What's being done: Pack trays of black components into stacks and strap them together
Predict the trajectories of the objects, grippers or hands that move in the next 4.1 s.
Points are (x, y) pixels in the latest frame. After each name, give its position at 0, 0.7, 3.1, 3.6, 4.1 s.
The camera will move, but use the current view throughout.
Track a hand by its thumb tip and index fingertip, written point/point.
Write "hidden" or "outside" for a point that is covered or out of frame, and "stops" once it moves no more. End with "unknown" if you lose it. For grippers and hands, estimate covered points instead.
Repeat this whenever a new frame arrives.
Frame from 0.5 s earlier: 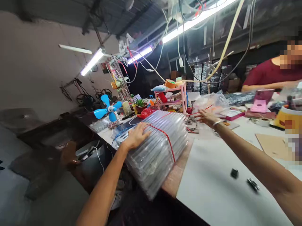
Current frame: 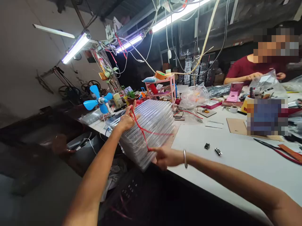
red plastic strap: (142, 130) (110, 131) (166, 155) stops
clear ribbed plastic tray lid: hidden hidden (213, 164) (228, 177) (231, 170)
clear ribbed plastic tray: hidden hidden (212, 178) (232, 183) (233, 175)
left hand: (139, 114)/(138, 108) (108, 138)/(108, 130) (195, 189)/(187, 161) (182, 173)/(169, 162) (197, 195)/(188, 167)
right hand: (162, 156)/(150, 147) (196, 157)/(190, 153) unknown

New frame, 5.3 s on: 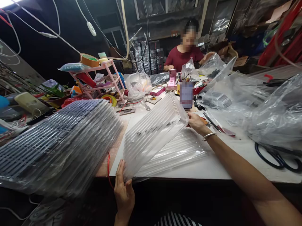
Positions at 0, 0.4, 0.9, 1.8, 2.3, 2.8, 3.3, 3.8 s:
right hand: (180, 117)/(182, 121) (178, 118)/(184, 124) (179, 122)/(179, 122) (181, 124)/(181, 125) (184, 123)/(179, 120) (181, 120)/(184, 118) stops

